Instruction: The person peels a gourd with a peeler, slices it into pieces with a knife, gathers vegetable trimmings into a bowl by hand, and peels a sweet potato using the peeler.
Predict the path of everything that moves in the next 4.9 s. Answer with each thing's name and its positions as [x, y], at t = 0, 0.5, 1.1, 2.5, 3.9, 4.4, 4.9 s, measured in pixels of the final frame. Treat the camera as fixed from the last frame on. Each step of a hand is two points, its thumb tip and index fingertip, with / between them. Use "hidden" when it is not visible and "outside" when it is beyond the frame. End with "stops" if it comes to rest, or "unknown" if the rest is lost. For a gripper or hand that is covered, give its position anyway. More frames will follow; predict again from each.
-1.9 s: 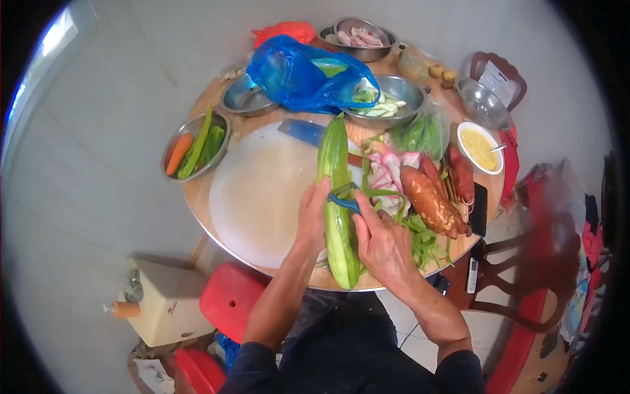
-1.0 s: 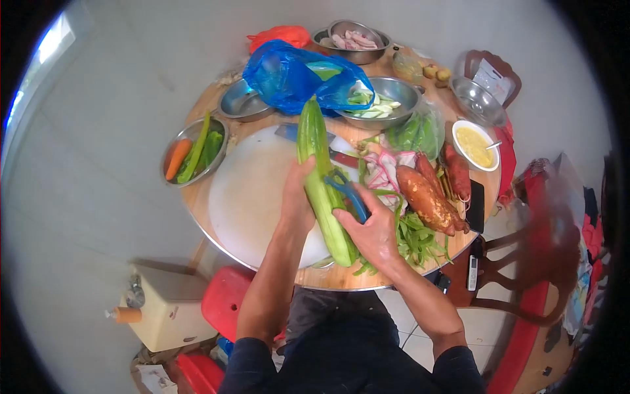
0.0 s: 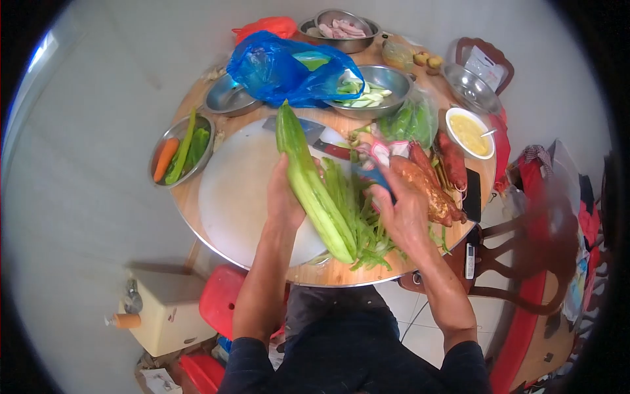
long green gourd: [308, 185] [307, 187] [304, 191] [286, 166] [304, 169] [327, 175] [318, 173]
blue peeler: [377, 176] [361, 230] [357, 221] [373, 235] [356, 264] [343, 190] [362, 255]
left hand: [284, 154]/[307, 147] [279, 155]/[299, 154] [267, 160]/[287, 156] [260, 158]/[283, 148] [283, 167]/[310, 161] [312, 172]/[323, 156] [301, 160]/[322, 163]
right hand: [382, 184]/[391, 159] [366, 240]/[368, 217] [339, 246]/[351, 222] [371, 252]/[375, 235] [369, 273]/[364, 256] [355, 205]/[357, 178] [376, 266]/[375, 243]

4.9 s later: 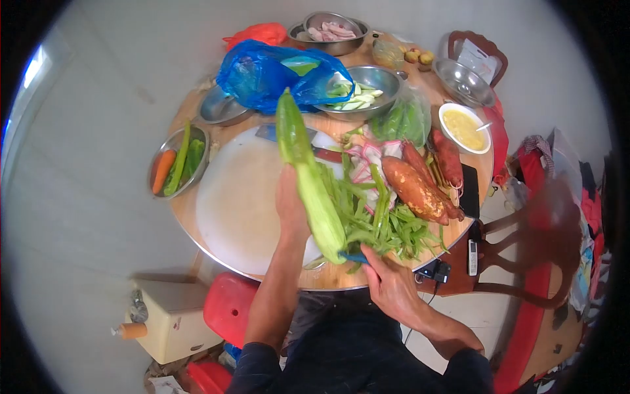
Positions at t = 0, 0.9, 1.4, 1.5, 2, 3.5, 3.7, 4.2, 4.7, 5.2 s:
long green gourd: [308, 179] [293, 188] [297, 193] [300, 193] [288, 193] [283, 192] [289, 191] [264, 185] [269, 186] [280, 183]
blue peeler: [356, 258] [339, 229] [365, 211] [340, 200] [371, 199] [355, 217] [334, 231] [356, 251] [354, 264] [337, 230]
left hand: [290, 167]/[312, 169] [270, 172]/[295, 154] [272, 173]/[297, 155] [280, 176]/[303, 159] [263, 176]/[290, 155] [271, 194]/[299, 185] [277, 190]/[301, 184] [245, 178]/[265, 160] [249, 182]/[276, 161] [262, 182]/[292, 162]
right hand: [370, 268]/[369, 246] [352, 242]/[348, 218] [357, 230]/[366, 205] [338, 218]/[348, 190] [366, 214]/[369, 209] [347, 236]/[354, 226] [341, 241]/[340, 216] [358, 262]/[356, 238] [360, 272]/[354, 248] [346, 243]/[344, 219]

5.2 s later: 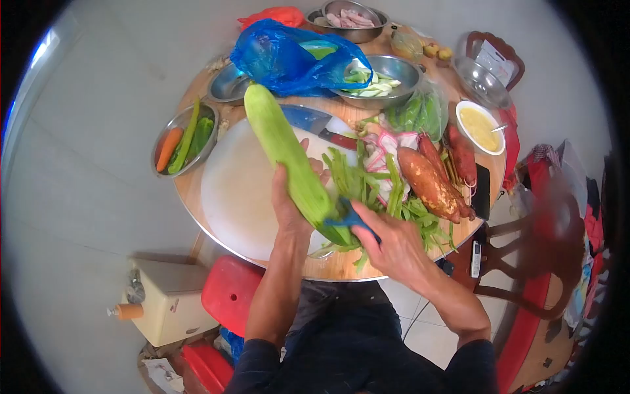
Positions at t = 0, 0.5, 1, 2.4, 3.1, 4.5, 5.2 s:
long green gourd: [293, 165] [313, 161] [314, 160] [311, 165] [306, 168] [306, 166] [321, 163]
blue peeler: [350, 219] [357, 204] [389, 220] [381, 222] [361, 203] [373, 220] [360, 191]
left hand: [275, 163]/[307, 144] [299, 160]/[328, 143] [291, 157]/[332, 138] [298, 157]/[316, 155] [286, 165]/[309, 142] [255, 158]/[308, 119] [310, 166]/[325, 155]
right hand: [358, 233]/[358, 207] [360, 216]/[367, 192] [369, 246]/[382, 229] [381, 232]/[386, 207] [364, 214]/[365, 190] [359, 245]/[360, 229] [358, 207]/[367, 176]

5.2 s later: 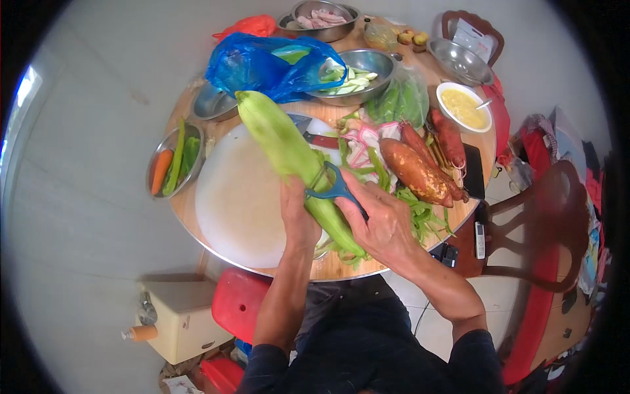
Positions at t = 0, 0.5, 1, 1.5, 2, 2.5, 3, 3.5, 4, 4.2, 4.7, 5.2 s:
long green gourd: [299, 167] [271, 167] [278, 165] [293, 160] [291, 173] [281, 175] [256, 177] [264, 174] [279, 172] [282, 173] [278, 170] [281, 175]
blue peeler: [339, 189] [385, 245] [358, 220] [347, 198] [376, 226] [367, 221] [366, 238] [351, 215] [365, 215] [342, 196] [370, 235] [390, 156]
left hand: [288, 172]/[303, 159] [245, 165]/[268, 148] [264, 171]/[287, 152] [282, 166]/[299, 144] [254, 170]/[284, 136] [291, 177]/[287, 150] [259, 169]/[249, 150] [263, 172]/[259, 144] [247, 183]/[287, 138] [249, 179]/[283, 140] [241, 170]/[274, 135] [244, 165]/[281, 134]
right hand: [340, 205]/[344, 174] [384, 258]/[385, 235] [365, 231]/[365, 209] [349, 212]/[355, 181] [374, 241]/[374, 232] [364, 233]/[369, 206] [372, 249]/[373, 226] [350, 226]/[354, 202] [370, 224]/[367, 207] [346, 206]/[346, 181] [375, 244]/[371, 227] [393, 173]/[388, 167]

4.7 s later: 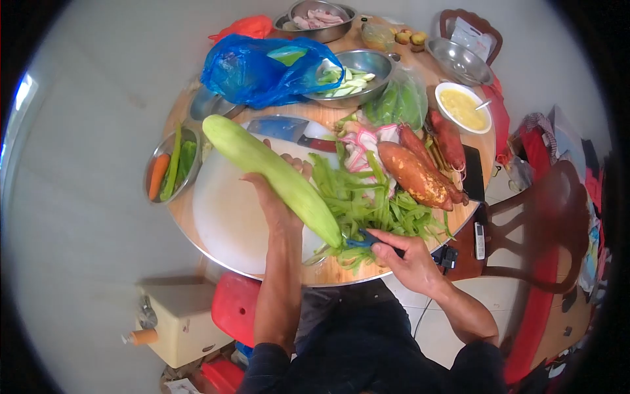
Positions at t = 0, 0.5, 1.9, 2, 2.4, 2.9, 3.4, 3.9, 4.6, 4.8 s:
long green gourd: [275, 176] [277, 182] [286, 163] [284, 165] [277, 174] [287, 172] [276, 180] [268, 181] [207, 194] [207, 195]
blue peeler: [368, 241] [388, 161] [355, 222] [368, 210] [357, 234] [345, 204] [372, 225] [372, 242] [364, 171] [366, 154]
left hand: [236, 178]/[270, 140] [239, 172]/[277, 139] [266, 159]/[289, 135] [271, 158]/[287, 139] [261, 159]/[278, 156] [265, 162]/[288, 143] [244, 166]/[273, 139] [232, 165]/[258, 138] [179, 203]/[188, 188] [181, 207]/[186, 192]
right hand: [374, 250]/[369, 233] [391, 179]/[387, 172] [344, 236]/[351, 214] [359, 225]/[365, 200] [360, 245]/[364, 216] [349, 218]/[353, 190] [378, 240]/[375, 221] [372, 254]/[374, 228] [375, 181]/[370, 162] [372, 165]/[372, 150]

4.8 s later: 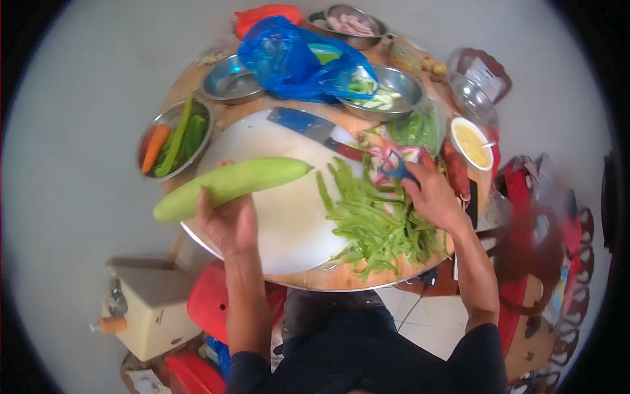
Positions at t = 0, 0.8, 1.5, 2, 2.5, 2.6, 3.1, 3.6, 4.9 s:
long green gourd: [232, 181] [240, 231] [251, 278] [256, 290] [206, 275] [169, 256] [265, 287] [272, 289] [264, 215]
blue peeler: [400, 171] [429, 161] stops
cleaver with red-brown handle: [315, 128] [316, 127] [314, 143] [316, 220] [351, 199] [361, 184] [332, 210] [314, 237] [389, 201]
left hand: [200, 190]/[206, 173] [256, 249]/[234, 209] [265, 293]/[241, 267] [281, 304]/[252, 283] [219, 298]/[204, 261] [181, 293]/[177, 252] [275, 303]/[265, 277] [283, 301]/[267, 286] [251, 215]/[273, 199]
right hand: [406, 183]/[407, 170] [347, 147]/[345, 137] [343, 164]/[350, 164] [355, 241]/[364, 239] [373, 227]/[380, 229] [385, 214]/[392, 216] [370, 239]/[379, 237] [354, 260]/[363, 260] [412, 227]/[416, 230]

